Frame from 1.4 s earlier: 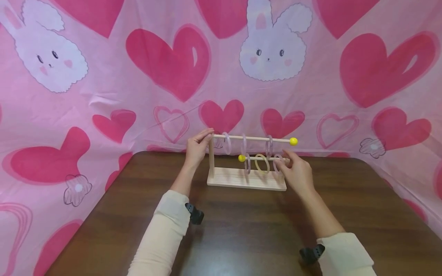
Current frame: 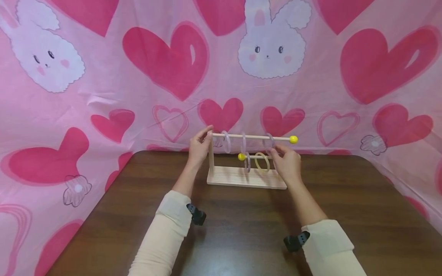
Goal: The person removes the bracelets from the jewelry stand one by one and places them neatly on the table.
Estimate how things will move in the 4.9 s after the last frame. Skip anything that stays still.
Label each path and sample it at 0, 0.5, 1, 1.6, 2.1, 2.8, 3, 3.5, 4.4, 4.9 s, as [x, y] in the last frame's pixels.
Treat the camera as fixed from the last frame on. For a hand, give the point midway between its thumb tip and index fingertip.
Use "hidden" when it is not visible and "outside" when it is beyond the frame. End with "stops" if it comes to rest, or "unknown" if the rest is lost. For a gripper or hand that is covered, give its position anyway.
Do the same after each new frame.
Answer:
dark mauve translucent bangle: [268, 143] [269, 145] [268, 143] [273, 142] [283, 141] [294, 144] [294, 144] [292, 147] [281, 151] [272, 157]
right hand: [274, 147] [277, 146] [278, 145] [282, 144] [293, 144] [302, 145] [303, 148] [299, 153] [288, 156] [279, 159]

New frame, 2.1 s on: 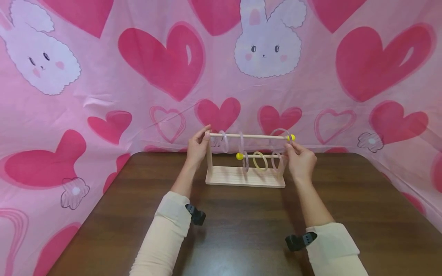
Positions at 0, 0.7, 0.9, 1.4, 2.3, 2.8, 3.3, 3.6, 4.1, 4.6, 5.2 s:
dark mauve translucent bangle: [280, 140] [291, 142] [292, 143] [290, 146] [279, 150] [270, 156] [265, 158] [262, 159] [256, 163] [242, 175] [230, 192]
right hand: [290, 142] [300, 144] [300, 147] [297, 152] [286, 155] [276, 158] [272, 160] [270, 160] [264, 165] [251, 175] [239, 191]

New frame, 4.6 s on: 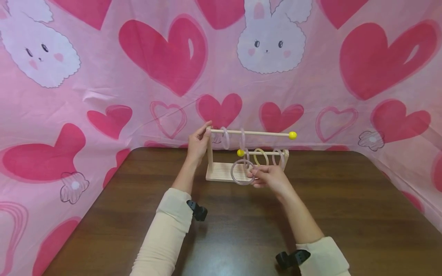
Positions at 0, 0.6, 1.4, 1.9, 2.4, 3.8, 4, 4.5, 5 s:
dark mauve translucent bangle: [243, 172] [231, 189] [225, 212] stops
right hand: [252, 172] [240, 188] [231, 210] [230, 210] [230, 208] [230, 205] [231, 202] [236, 189] [241, 170]

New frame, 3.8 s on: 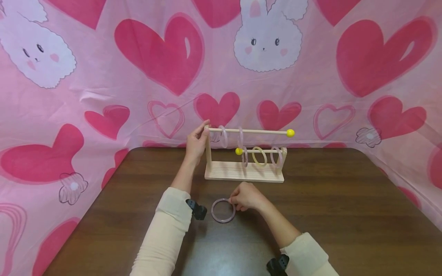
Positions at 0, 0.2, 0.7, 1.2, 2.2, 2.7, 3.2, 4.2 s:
right hand: [229, 203] [230, 201] [234, 188] [239, 168] [246, 153] [246, 146] [242, 140] [245, 137]

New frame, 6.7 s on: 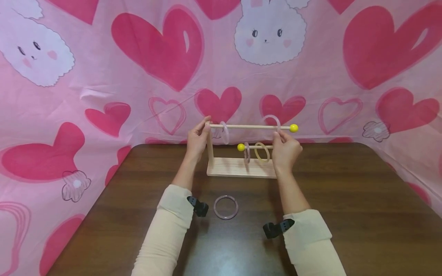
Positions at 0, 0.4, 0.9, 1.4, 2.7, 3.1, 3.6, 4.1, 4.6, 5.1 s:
pale pink bangle: [271, 126] [278, 126] [288, 127] [292, 129] [280, 139] [274, 140] [262, 148] [257, 161] [255, 183] [257, 196]
right hand: [278, 129] [286, 129] [295, 130] [297, 134] [288, 143] [282, 143] [271, 150] [267, 163] [265, 183] [267, 195]

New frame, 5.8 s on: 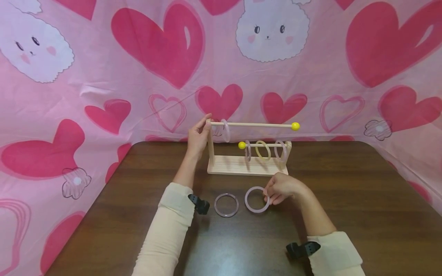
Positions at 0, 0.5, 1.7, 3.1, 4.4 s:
right hand: [267, 197] [266, 199] [266, 198] [256, 144] [234, 133]

